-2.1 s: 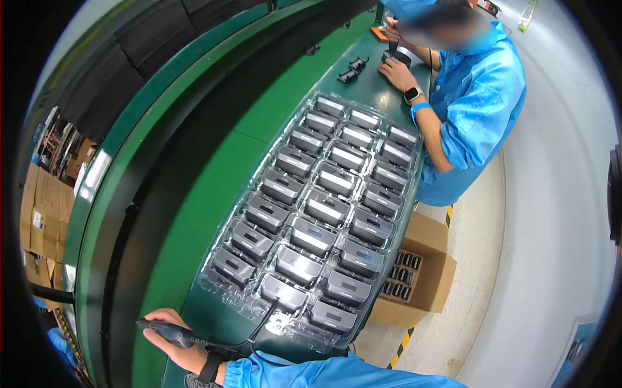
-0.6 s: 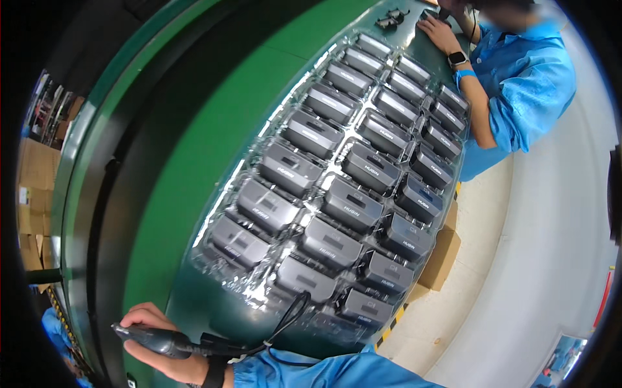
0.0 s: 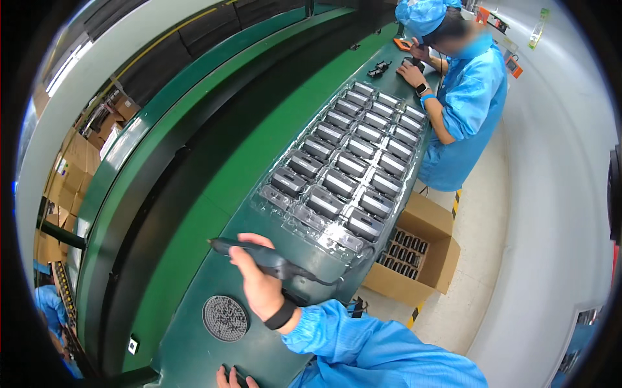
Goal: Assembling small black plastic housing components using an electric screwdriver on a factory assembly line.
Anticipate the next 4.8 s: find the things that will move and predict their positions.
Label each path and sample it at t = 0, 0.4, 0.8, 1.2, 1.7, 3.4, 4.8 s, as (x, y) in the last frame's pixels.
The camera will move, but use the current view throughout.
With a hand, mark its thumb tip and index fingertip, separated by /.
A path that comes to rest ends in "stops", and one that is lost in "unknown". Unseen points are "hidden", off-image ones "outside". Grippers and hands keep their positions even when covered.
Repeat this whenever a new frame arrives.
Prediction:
black electric screwdriver: (258, 257) (271, 263) stops
black and grey plastic housing: (363, 89) (363, 89) (363, 89) (363, 89) (363, 89) (318, 113) (217, 348)
left hand: (248, 378)/(231, 369) (251, 378)/(237, 369) outside outside outside unknown
right hand: (234, 250)/(241, 236) (261, 282)/(262, 268) (387, 302)/(362, 297) (418, 130)/(420, 115) (381, 88)/(377, 82) (337, 136)/(326, 89) (230, 364)/(201, 330)

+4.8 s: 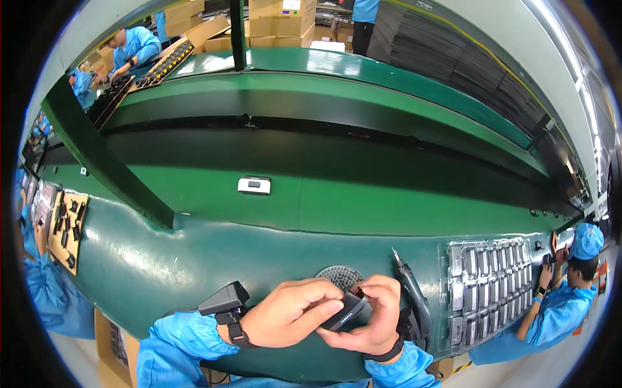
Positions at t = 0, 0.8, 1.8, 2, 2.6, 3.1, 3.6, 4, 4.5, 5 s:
black electric screwdriver: (412, 289) (412, 289) (412, 289) (412, 289) (412, 289) (412, 289) (418, 300) outside outside (401, 381)
black and grey plastic housing: (347, 312) (341, 326) (338, 330) (338, 331) (339, 332) (312, 328) (297, 341) stops
left hand: (338, 306)/(340, 302) (343, 313)/(345, 313) (338, 321)/(338, 320) (339, 322)/(339, 321) (339, 323)/(338, 321) (289, 342)/(304, 341) (274, 333)/(293, 338) outside/(371, 377) outside (298, 365)/(284, 331)
right hand: (320, 325)/(361, 290) (301, 339)/(355, 309) (364, 336)/(353, 320) (363, 337)/(353, 321) (361, 339)/(354, 322) (413, 317)/(431, 302) (421, 326)/(436, 307) outside outside/(427, 370) outside/(465, 361)

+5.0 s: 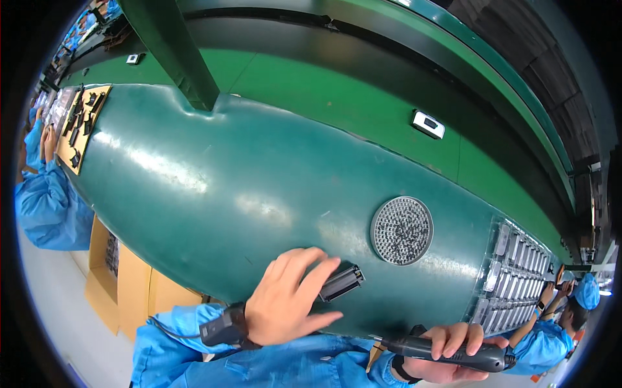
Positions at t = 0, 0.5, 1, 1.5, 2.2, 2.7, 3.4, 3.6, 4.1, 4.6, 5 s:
black electric screwdriver: (449, 352) (397, 338) (358, 307) (358, 309) (349, 304) (342, 298) (425, 332) (423, 326) (419, 322) (407, 313) (398, 298)
black and grey plastic housing: (340, 282) (358, 291) stops
left hand: (335, 310)/(338, 265) (335, 307)/(367, 283) (339, 309)/(366, 283) (342, 308)/(366, 283) (341, 307)/(367, 284) (342, 305)/(368, 283) (332, 311)/(364, 284) stops
right hand: (484, 381)/(509, 343) outside outside/(445, 360) (414, 387)/(448, 352) (374, 383)/(391, 356) (368, 385)/(411, 354) outside/(503, 360) outside/(500, 357) outside/(498, 344) (454, 381)/(468, 345) (435, 367)/(455, 341)

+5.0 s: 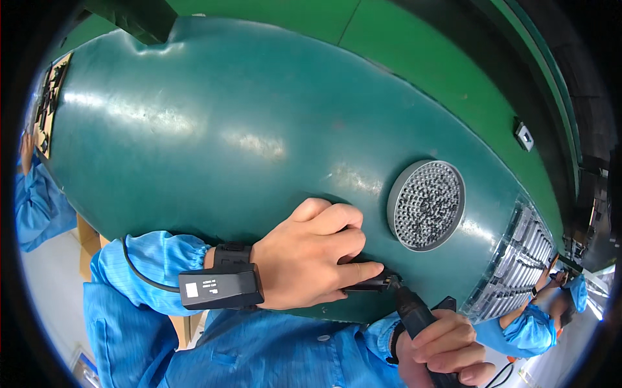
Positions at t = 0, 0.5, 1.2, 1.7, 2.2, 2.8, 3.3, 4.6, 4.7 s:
black electric screwdriver: (428, 336) (450, 356) (469, 284) (466, 283) (459, 265) (461, 260) stops
black and grey plastic housing: (367, 279) (363, 278) (360, 288) (360, 303) (356, 320) (361, 320) (354, 340) (419, 363) (437, 368)
left hand: (333, 294)/(377, 270) (328, 290)/(372, 270) (324, 269)/(349, 276) (334, 286)/(354, 295) (326, 315)/(338, 323) (333, 304)/(344, 306) (334, 320)/(343, 315) (323, 321)/(361, 302) (322, 318)/(359, 300)
right hand: outside/(470, 380) outside/(484, 378) (490, 325)/(500, 293) (475, 327)/(487, 298) (463, 309)/(467, 278) (367, 346)/(408, 301) (312, 348)/(349, 324) (411, 380)/(423, 351) (428, 382)/(441, 353)

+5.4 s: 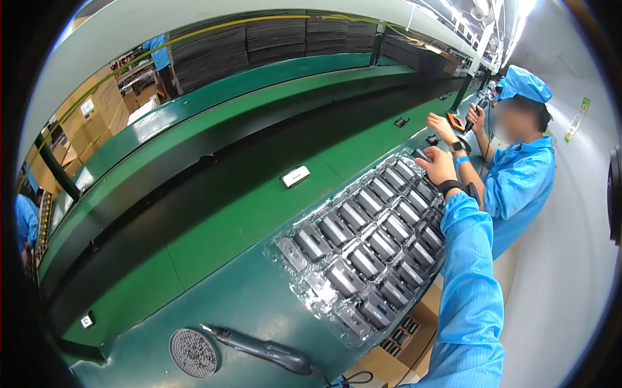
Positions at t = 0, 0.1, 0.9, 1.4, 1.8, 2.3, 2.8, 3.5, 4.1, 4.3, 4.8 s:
black electric screwdriver: (262, 350) (262, 350) (262, 350) (259, 344) outside outside outside outside outside outside (312, 365)
round perforated screw tray: (193, 353) (193, 353) (193, 353) (193, 353) (193, 353) (193, 353) (193, 353) (214, 351) (210, 335) stops
left hand: outside outside outside outside outside outside (219, 367)/(164, 321) (236, 370)/(190, 324) (240, 365)/(217, 344) (253, 378)/(246, 366) (244, 373)/(241, 364)
right hand: (418, 161)/(427, 152) (411, 160)/(419, 151) outside (283, 362)/(289, 342) outside outside (334, 382)/(322, 375) (325, 380)/(313, 375) (320, 373)/(306, 370) (333, 384)/(320, 381) (333, 354)/(331, 349)

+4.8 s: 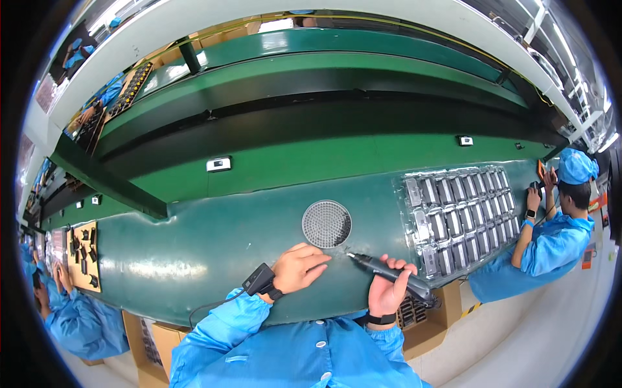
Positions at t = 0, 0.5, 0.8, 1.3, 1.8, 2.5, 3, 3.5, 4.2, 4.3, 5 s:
black electric screwdriver: (393, 275) (389, 300) (380, 293) (375, 293) (398, 292) (392, 302) (375, 292) (381, 287) (379, 297) (372, 317) (382, 248)
black and grey plastic housing: (219, 164) (219, 164) (219, 164) (219, 164) (219, 164) (219, 164) (219, 164) (219, 164) (271, 156) (266, 171) (265, 226)
left hand: (324, 269)/(328, 259) (323, 283)/(335, 255) (323, 285)/(334, 279) (320, 281)/(322, 281) (335, 239)/(337, 229) (335, 291)/(343, 278) (322, 279)/(321, 272) (336, 239)/(338, 233) (269, 164)/(265, 148) (265, 189)/(271, 171) (277, 265)/(283, 253)
right hand: (409, 273)/(407, 271) (417, 304)/(411, 297) (408, 297)/(400, 289) (409, 291)/(401, 285) (417, 290)/(414, 286) (422, 299)/(416, 293) (393, 291)/(394, 281) (396, 286)/(400, 277) (400, 305)/(389, 297) (401, 336)/(378, 316) (422, 284)/(397, 225)

